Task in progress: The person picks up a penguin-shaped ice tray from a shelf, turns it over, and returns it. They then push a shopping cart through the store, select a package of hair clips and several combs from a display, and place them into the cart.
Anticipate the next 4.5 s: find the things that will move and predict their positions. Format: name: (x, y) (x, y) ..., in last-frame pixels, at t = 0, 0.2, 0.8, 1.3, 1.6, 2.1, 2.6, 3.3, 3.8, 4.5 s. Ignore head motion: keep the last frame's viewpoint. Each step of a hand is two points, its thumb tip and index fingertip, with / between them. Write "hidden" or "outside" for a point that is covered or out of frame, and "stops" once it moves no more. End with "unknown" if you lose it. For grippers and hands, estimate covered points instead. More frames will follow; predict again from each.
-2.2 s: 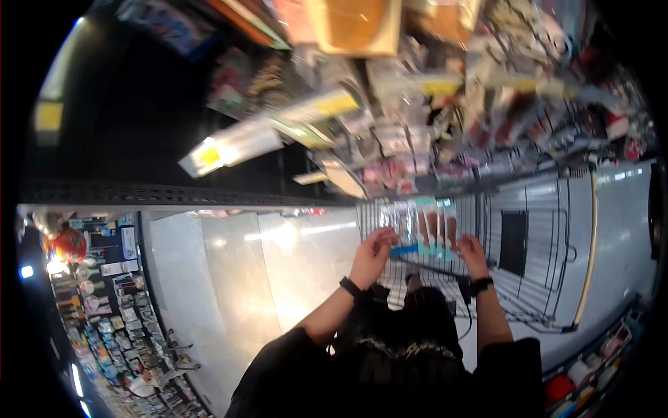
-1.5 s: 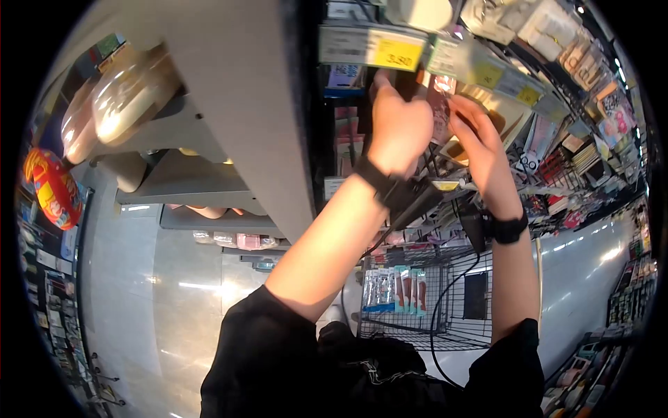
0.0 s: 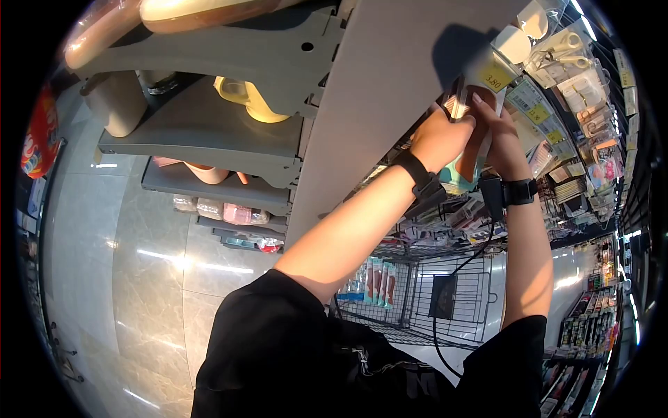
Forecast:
stack of brown combs in teal packaging: (470, 141) (476, 145) (480, 144) (472, 149) (483, 156) (494, 167) (503, 175) (454, 266) (441, 303) (405, 307)
left hand: (466, 121)/(436, 100) (481, 139)/(451, 109) (496, 163)/(451, 105) (476, 181)/(444, 126) (488, 203)/(457, 136) (497, 222)/(468, 159) (498, 238)/(471, 170) (437, 291)/(436, 262) (435, 317)/(429, 294) (409, 308)/(407, 304)
right hand: (479, 98)/(470, 91) (486, 100)/(473, 94) (500, 98)/(484, 93) (488, 125)/(475, 114) (506, 141)/(486, 131) (513, 160)/(496, 148) (518, 176)/(501, 163) (468, 263)/(452, 257) (453, 301)/(446, 293) (421, 302)/(413, 302)

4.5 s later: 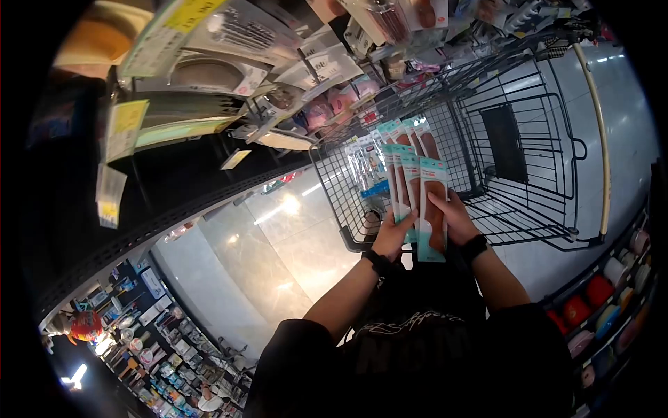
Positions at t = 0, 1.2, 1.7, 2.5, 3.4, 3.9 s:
stack of brown combs in teal packaging: (420, 201) (443, 153) (432, 161) stops
left hand: (413, 211)/(413, 201) (393, 204)/(391, 196) (281, 240)/(282, 217) unknown
right hand: (433, 194)/(430, 189) (462, 161)/(475, 151) (468, 143)/(465, 127) unknown

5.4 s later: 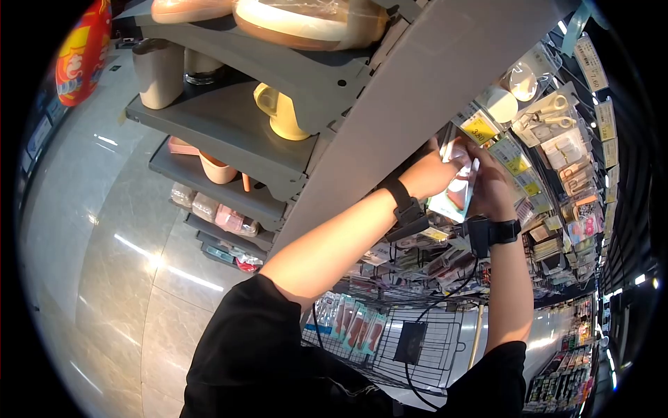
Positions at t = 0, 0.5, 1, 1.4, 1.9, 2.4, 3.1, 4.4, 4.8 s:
stack of brown combs in teal packaging: (455, 178) (456, 191) (471, 218) (472, 224) (462, 243) (396, 324) (418, 346) (401, 350) (372, 350)
left hand: (464, 163)/(447, 145) (461, 193)/(446, 173) (477, 230)/(467, 200) (474, 245)/(468, 220) (455, 277)/(453, 245) (392, 338)/(394, 332) (427, 360)/(423, 358) (406, 358)/(401, 356) (374, 356)/(369, 353)
right hand: (474, 148)/(467, 142) (470, 180)/(470, 165) (488, 212)/(482, 194) (489, 227)/(484, 206) (468, 259)/(469, 232) (403, 334)/(401, 324) (425, 362)/(420, 354) (417, 361)/(409, 355) (383, 354)/(375, 354)

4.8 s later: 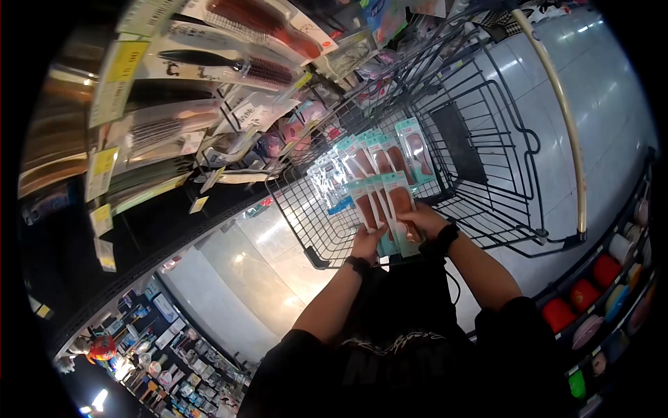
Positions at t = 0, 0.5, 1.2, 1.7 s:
stack of brown combs in teal packaging: (384, 212) (387, 157) (380, 163) (380, 163)
wire shopping cart: (423, 167) (423, 167) (390, 186) (382, 190)
left hand: (385, 225)/(383, 220) (391, 204)/(392, 194) (304, 246)/(284, 236) (315, 243)/(314, 242)
right hand: (399, 214)/(396, 212) (414, 159)/(422, 154) (400, 210)/(404, 195) (422, 269)/(429, 250)

